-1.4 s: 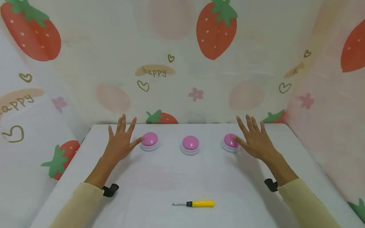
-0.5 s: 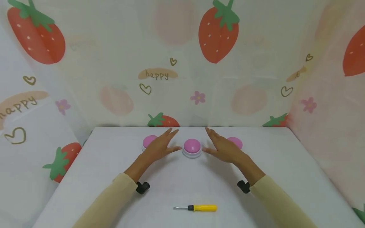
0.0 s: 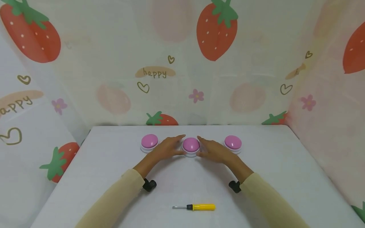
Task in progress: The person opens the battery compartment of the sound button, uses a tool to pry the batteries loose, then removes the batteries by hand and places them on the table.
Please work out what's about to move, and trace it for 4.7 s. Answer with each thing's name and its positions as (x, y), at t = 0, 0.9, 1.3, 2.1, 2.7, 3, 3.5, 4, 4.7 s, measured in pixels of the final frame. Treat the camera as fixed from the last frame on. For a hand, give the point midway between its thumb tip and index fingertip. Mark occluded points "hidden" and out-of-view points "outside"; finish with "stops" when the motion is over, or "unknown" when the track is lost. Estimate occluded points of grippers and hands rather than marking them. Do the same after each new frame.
pink and white sound button: (191, 147) (192, 149) (191, 152) (191, 152) (190, 154) (191, 154) (192, 158) (192, 162) (194, 158)
left hand: (183, 143) (186, 145) (185, 148) (185, 149) (183, 151) (183, 151) (182, 153) stops
right hand: (193, 144) (192, 145) (193, 148) (191, 148) (192, 152) (193, 152) stops

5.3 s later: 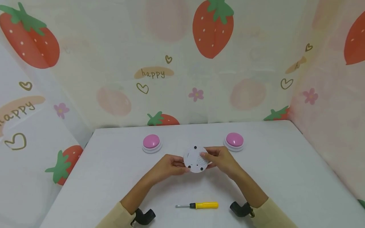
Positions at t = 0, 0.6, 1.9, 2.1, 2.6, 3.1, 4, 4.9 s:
pink and white sound button: (196, 159) (196, 167) (191, 158) (189, 153) (192, 157) (191, 162) (189, 170) (187, 170)
white battery cover: (195, 164) (192, 167) (188, 161) (187, 155) (191, 160) (191, 165) (189, 174) (188, 174)
left hand: (188, 163) (187, 161) (185, 154) (183, 150) (185, 153) (187, 158) (186, 167) (187, 167)
right hand: (196, 150) (194, 157) (193, 155) (192, 151) (194, 155) (193, 157) (190, 166) (187, 173)

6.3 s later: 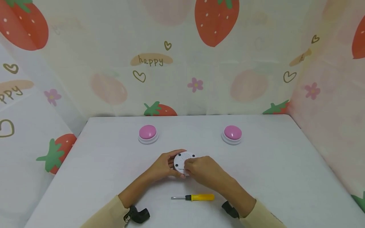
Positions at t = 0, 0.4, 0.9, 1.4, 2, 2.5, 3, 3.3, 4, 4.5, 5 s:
white battery cover: (182, 167) (183, 166) (183, 166) (184, 166) (185, 163) (197, 159) (216, 161) (225, 159) (239, 158) (244, 158) (244, 158)
right hand: (183, 168) (185, 165) (186, 164) (187, 164) (190, 161) (202, 160) (217, 160) (226, 158) (240, 156) (244, 156) (244, 157)

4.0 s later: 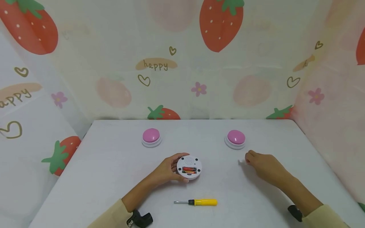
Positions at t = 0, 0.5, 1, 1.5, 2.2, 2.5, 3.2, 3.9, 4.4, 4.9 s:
white battery cover: (243, 162) (248, 162) (248, 162) (250, 163) (253, 163) stops
yellow-handled screwdriver: (197, 202) (197, 202) (197, 202) (197, 202) (197, 202) (197, 202) (197, 201) (209, 169) (213, 161) (212, 161)
right hand: (243, 160) (248, 160) (247, 162) (237, 163) (206, 183) (198, 192) (195, 197) (207, 170) (209, 161) (206, 161)

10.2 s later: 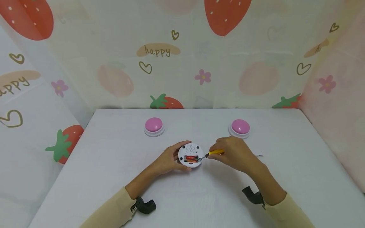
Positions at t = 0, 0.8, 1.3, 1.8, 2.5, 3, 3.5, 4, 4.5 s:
yellow-handled screwdriver: (212, 153) (208, 153) (211, 152) (213, 152) (215, 153) (217, 151) (205, 172) (193, 185) (193, 188)
right hand: (206, 154) (202, 155) (204, 152) (206, 152) (207, 152) (209, 150) (200, 169) (190, 182) (193, 186)

